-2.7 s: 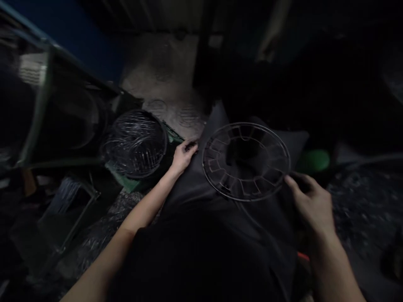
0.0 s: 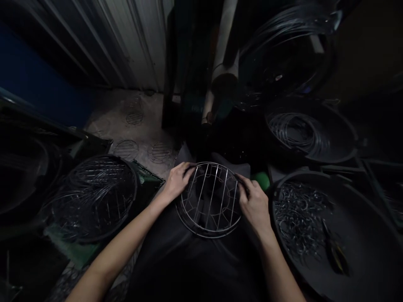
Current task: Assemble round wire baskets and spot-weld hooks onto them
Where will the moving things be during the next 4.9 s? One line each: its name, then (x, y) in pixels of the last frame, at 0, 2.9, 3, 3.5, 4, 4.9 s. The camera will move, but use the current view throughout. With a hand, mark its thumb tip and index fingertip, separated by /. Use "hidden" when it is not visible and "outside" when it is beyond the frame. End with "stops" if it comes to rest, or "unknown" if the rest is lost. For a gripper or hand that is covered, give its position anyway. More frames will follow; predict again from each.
round wire basket frame: (210, 204) (222, 180) (224, 179) (219, 180) (216, 169) (216, 167)
round wire grate: (211, 196) (220, 191) (221, 191) (216, 192) (213, 181) (214, 176)
small wire hook: hidden hidden (296, 213) (231, 182) (224, 172) (223, 163)
left hand: (194, 168)/(198, 167) (204, 181)/(208, 157) (204, 182)/(209, 159) (203, 184)/(212, 160) (202, 177)/(211, 154) (201, 174)/(212, 152)
right hand: (242, 184)/(236, 175) (310, 220)/(309, 221) (292, 213)/(289, 210) (237, 190)/(233, 191) (226, 172)/(226, 166) (221, 168)/(221, 170)

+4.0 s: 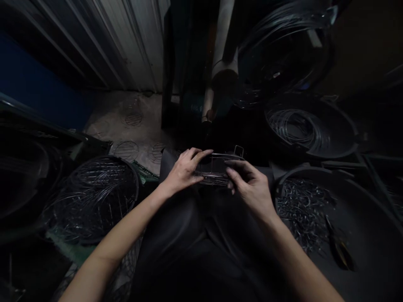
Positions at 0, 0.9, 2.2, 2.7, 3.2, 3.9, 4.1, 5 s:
round wire basket frame: (218, 167) (218, 164) (213, 140) (213, 134) (210, 130) (206, 130) (204, 131) (213, 153)
round wire grate: (215, 179) (216, 174) (211, 146) (209, 141) (207, 137) (206, 137) (204, 138) (212, 161)
small wire hook: (226, 169) (225, 160) (215, 138) (214, 132) (213, 128) hidden hidden hidden
left hand: (203, 175)/(212, 151) (203, 172)/(213, 150) (198, 152)/(203, 129) (198, 146)/(201, 123) (197, 140)/(201, 118) (190, 145)/(180, 123) (189, 143)/(183, 127) (202, 160)/(206, 142)
right hand: (228, 169)/(227, 163) (223, 166)/(223, 168) (215, 145)/(214, 144) (214, 139)/(213, 138) (213, 136)/(212, 135) (292, 195)/(299, 197) (281, 214)/(281, 214) unknown

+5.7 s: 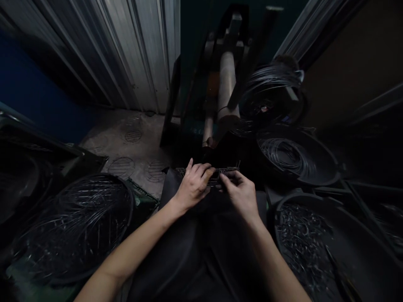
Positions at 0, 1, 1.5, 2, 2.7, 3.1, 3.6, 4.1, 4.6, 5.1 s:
round wire basket frame: (210, 177) (212, 157) (207, 154) (211, 155) (207, 160) (224, 185) (224, 193) (225, 189) (218, 181) (213, 169)
round wire grate: (211, 184) (211, 163) (208, 160) (211, 161) (206, 167) (223, 192) (223, 200) (224, 197) (217, 189) (212, 175)
small wire hook: (220, 173) (214, 154) (209, 153) hidden hidden hidden hidden hidden hidden hidden
small wire hook: hidden hidden hidden hidden hidden hidden hidden (243, 201) (225, 178) (218, 167)
left hand: (210, 185)/(218, 170) (206, 166)/(210, 151) (206, 162)/(209, 148) (206, 163)/(208, 146) (190, 170)/(187, 154) (211, 194)/(215, 173) (214, 207)/(218, 176) (210, 197)/(220, 176) (206, 190)/(218, 172) (200, 177)/(210, 162)
right hand: (219, 174)/(220, 177) (215, 158)/(214, 158) (214, 155)/(213, 155) (218, 169)/(224, 169) (271, 204)/(276, 202) (288, 260)/(288, 262) (305, 266)/(305, 267) (249, 208)/(248, 212) (225, 183)/(224, 184) (219, 174)/(219, 173)

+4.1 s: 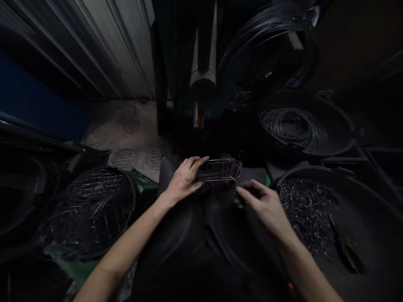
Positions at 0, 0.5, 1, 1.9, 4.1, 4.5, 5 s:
round wire basket frame: (215, 171) (207, 163) (202, 151) (199, 139) (209, 174) (211, 166) (205, 160)
round wire grate: (215, 179) (206, 171) (201, 158) (198, 147) (208, 184) (209, 174) (202, 168)
small wire hook: (234, 181) (215, 159) (208, 149) (204, 137) hidden hidden hidden
small wire hook: hidden hidden hidden hidden hidden (226, 180) (211, 154)
left hand: (201, 180)/(209, 158) (197, 174)/(206, 154) (190, 161)/(197, 144) (188, 149)/(193, 132) (189, 186)/(187, 159) (195, 178)/(201, 155) (191, 170)/(201, 151)
right hand: (238, 188)/(239, 191) (214, 165)/(215, 165) (208, 155)/(209, 155) (204, 145)/(205, 144) unknown

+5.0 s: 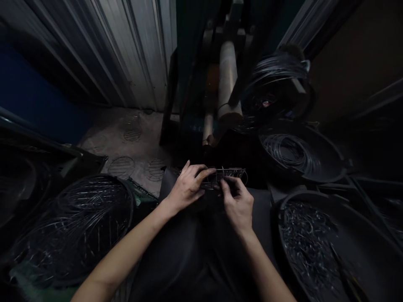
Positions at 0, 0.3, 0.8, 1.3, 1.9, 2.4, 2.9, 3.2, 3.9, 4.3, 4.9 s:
round wire basket frame: (217, 179) (215, 171) (213, 163) (212, 155) (213, 152) (207, 156) (216, 170) (220, 173) (216, 169) (213, 162) (209, 155)
round wire grate: (214, 186) (212, 178) (210, 169) (210, 162) (211, 159) (207, 162) (215, 179) (219, 180) (214, 176) (211, 170) (207, 162)
small wire hook: (223, 173) (218, 167) (215, 159) (212, 153) (213, 152) hidden hidden hidden hidden hidden hidden
small wire hook: hidden hidden hidden hidden hidden hidden hidden (280, 209) (219, 165) (216, 160) (212, 154)
left hand: (202, 187)/(214, 170) (200, 181)/(212, 164) (200, 172)/(207, 155) (200, 164)/(206, 148) (201, 162)/(206, 146) (186, 166)/(183, 149) (194, 182)/(197, 161) (202, 183)/(211, 163) (201, 178)/(212, 161) (200, 171)/(208, 155) (198, 162)/(206, 147)
right hand: (222, 181)/(222, 180) (218, 174)/(216, 173) (215, 167)/(215, 166) (215, 160)/(214, 159) (215, 161)/(215, 157) (291, 229)/(295, 231) (308, 246)/(316, 255) (279, 215)/(279, 213) (219, 173)/(220, 174) (216, 168)/(217, 168) (214, 161)/(214, 161)

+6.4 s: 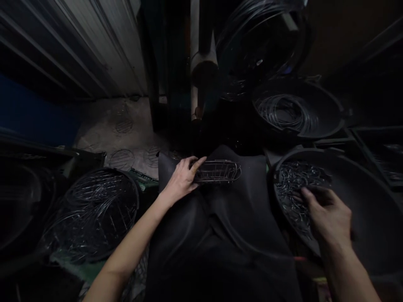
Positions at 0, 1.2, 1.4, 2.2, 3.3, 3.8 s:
round wire basket frame: (213, 171) (201, 143) (200, 139) (198, 129) (199, 135) (209, 163)
round wire grate: (212, 179) (201, 150) (199, 146) (197, 136) (199, 142) (209, 171)
small wire hook: (302, 189) (206, 141) (203, 138) (201, 126) hidden hidden
left hand: (194, 182)/(205, 157) (190, 155)/(197, 137) (188, 151)/(196, 133) (188, 138)/(191, 122) (180, 151)/(173, 131) (191, 176)/(191, 151)
right hand: (299, 187)/(302, 188) (206, 148)/(207, 149) (204, 145)/(205, 146) (201, 133)/(202, 135) (287, 207)/(285, 208) (301, 209)/(299, 204)

